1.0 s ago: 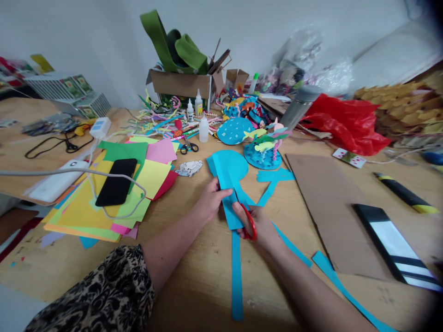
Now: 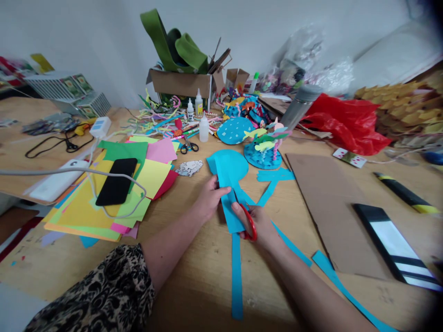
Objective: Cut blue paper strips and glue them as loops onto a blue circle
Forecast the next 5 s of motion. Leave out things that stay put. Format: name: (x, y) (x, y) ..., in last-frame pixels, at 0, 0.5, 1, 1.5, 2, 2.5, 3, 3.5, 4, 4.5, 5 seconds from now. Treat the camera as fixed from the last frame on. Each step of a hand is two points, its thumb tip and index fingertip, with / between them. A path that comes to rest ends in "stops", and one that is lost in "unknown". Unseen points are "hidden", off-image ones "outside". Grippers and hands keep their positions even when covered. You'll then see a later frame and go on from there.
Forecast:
wide creased blue paper strip: (228, 195) (228, 195) (229, 198) (229, 199) (228, 199) (229, 201) (229, 202) (229, 203) (229, 206) stops

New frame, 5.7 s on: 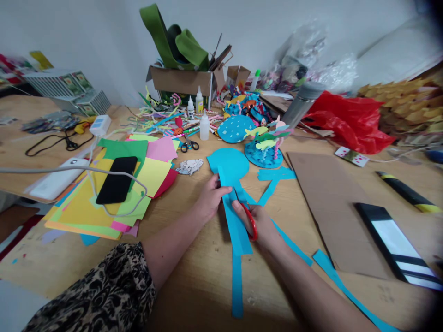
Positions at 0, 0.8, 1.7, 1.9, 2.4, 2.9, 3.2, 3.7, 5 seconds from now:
wide creased blue paper strip: (231, 209) (232, 213) (233, 216) (233, 217) (233, 217) (235, 219) (231, 219) (234, 221) (232, 223)

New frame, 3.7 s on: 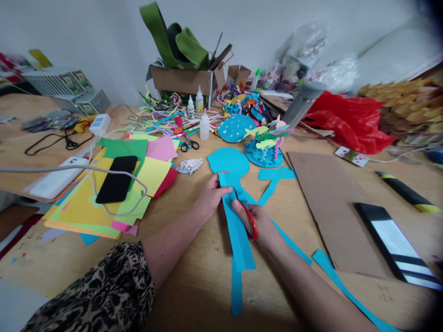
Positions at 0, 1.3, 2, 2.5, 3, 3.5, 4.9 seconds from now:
wide creased blue paper strip: (234, 220) (232, 222) (236, 226) (232, 225) (237, 230) (237, 231) (237, 236)

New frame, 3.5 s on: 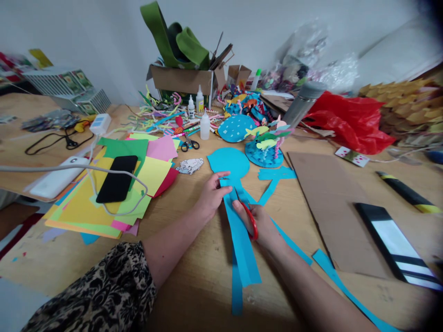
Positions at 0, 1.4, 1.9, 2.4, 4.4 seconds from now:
red-handled scissors: (248, 217) (248, 217) (248, 218) (248, 217) (255, 206)
wide creased blue paper strip: (237, 231) (238, 236) (236, 237) (238, 240) hidden
right hand: (231, 202)/(241, 220) (232, 201)/(238, 220) (231, 201)/(241, 223) (230, 203)/(239, 218) (265, 185)/(241, 217)

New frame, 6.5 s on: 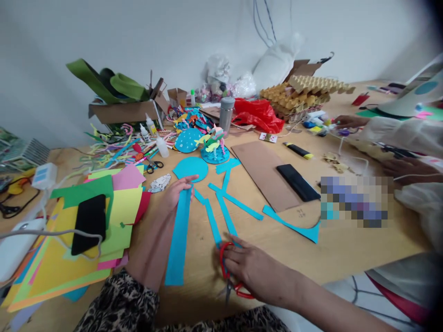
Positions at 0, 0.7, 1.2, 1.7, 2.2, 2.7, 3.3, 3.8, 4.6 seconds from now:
red-handled scissors: (230, 278) (228, 230) (230, 192) (233, 192) (220, 211) stops
wide creased blue paper strip: (179, 235) (191, 208) (204, 191) (214, 179) (186, 169) (190, 170) (194, 171) stops
narrow blue paper strip: (214, 226) (241, 198) stops
left hand: (192, 186)/(200, 175) (169, 173)/(165, 165) (183, 162)/(177, 159) (223, 187)/(217, 198) (196, 174)/(194, 180) (200, 176)/(200, 179) (204, 177)/(203, 181) stops
right hand: (230, 270)/(224, 271) (232, 231)/(226, 229) (214, 195)/(225, 193) (221, 187)/(229, 190) (207, 207)/(219, 215) (204, 213)/(218, 223) (207, 207)/(214, 223) stops

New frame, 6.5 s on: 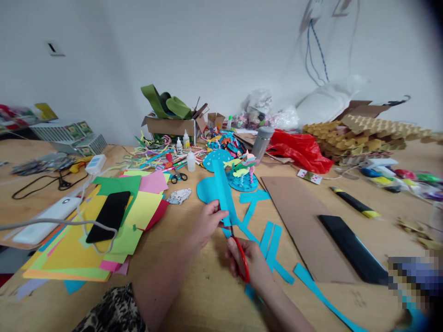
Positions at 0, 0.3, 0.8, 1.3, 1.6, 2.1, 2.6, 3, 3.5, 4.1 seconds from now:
left hand: (232, 211)/(230, 209) (234, 219)/(232, 213) (235, 220)/(232, 214) (235, 219)/(231, 214) (234, 209)/(226, 209) (230, 207)/(225, 204) (231, 212)/(226, 212) (232, 218)/(228, 211) (233, 220)/(229, 212) (233, 221)/(229, 213)

